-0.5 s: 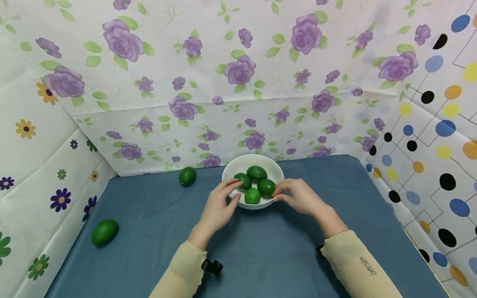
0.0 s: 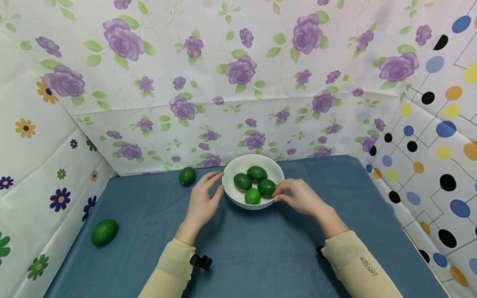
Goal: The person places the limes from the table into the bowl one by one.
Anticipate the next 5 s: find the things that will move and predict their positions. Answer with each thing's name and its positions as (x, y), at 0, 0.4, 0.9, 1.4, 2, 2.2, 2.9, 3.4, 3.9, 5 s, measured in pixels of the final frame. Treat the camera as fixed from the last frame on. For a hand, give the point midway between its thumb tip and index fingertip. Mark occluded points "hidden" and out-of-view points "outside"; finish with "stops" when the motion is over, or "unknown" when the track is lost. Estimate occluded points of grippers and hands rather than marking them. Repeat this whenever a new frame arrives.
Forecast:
left hand: (222, 178) (214, 177) (202, 181) (190, 173) (191, 169) stops

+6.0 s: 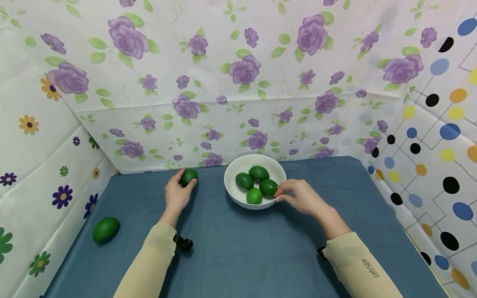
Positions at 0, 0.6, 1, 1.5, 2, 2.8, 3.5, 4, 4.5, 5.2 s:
dark green lime: (189, 176) (196, 174) (201, 173) (209, 174) (217, 174) (235, 178) (253, 180) stops
left hand: (189, 172) (195, 169) (199, 167) (209, 168) (216, 169) (238, 176) (254, 178) (253, 180) (251, 179) (241, 178)

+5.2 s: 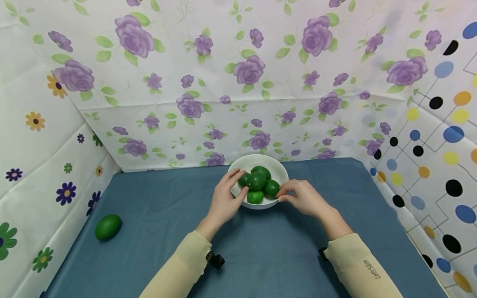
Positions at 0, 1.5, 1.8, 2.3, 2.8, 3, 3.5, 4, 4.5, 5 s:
large dark green lime: (108, 228) (108, 228) (108, 228) (109, 224) (109, 225) (109, 225) (108, 225) (108, 222) (116, 219) (133, 213)
left hand: (244, 178) (141, 204) (125, 208) (115, 209) (115, 213) (114, 213) (113, 213) (113, 211) (122, 208) (140, 203)

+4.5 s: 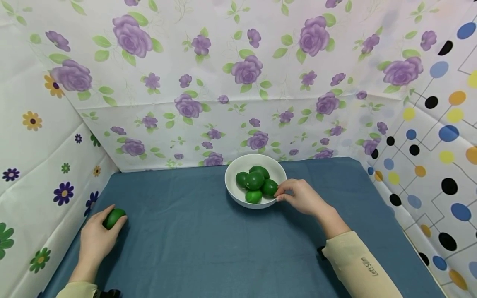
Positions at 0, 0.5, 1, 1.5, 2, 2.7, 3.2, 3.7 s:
large dark green lime: (114, 219) (132, 213) (154, 207) (174, 204) (186, 200) (212, 191) (216, 189) (221, 186)
left hand: (120, 208) (138, 202) (161, 197) (179, 194) (192, 191) (216, 183) (220, 181) (224, 178)

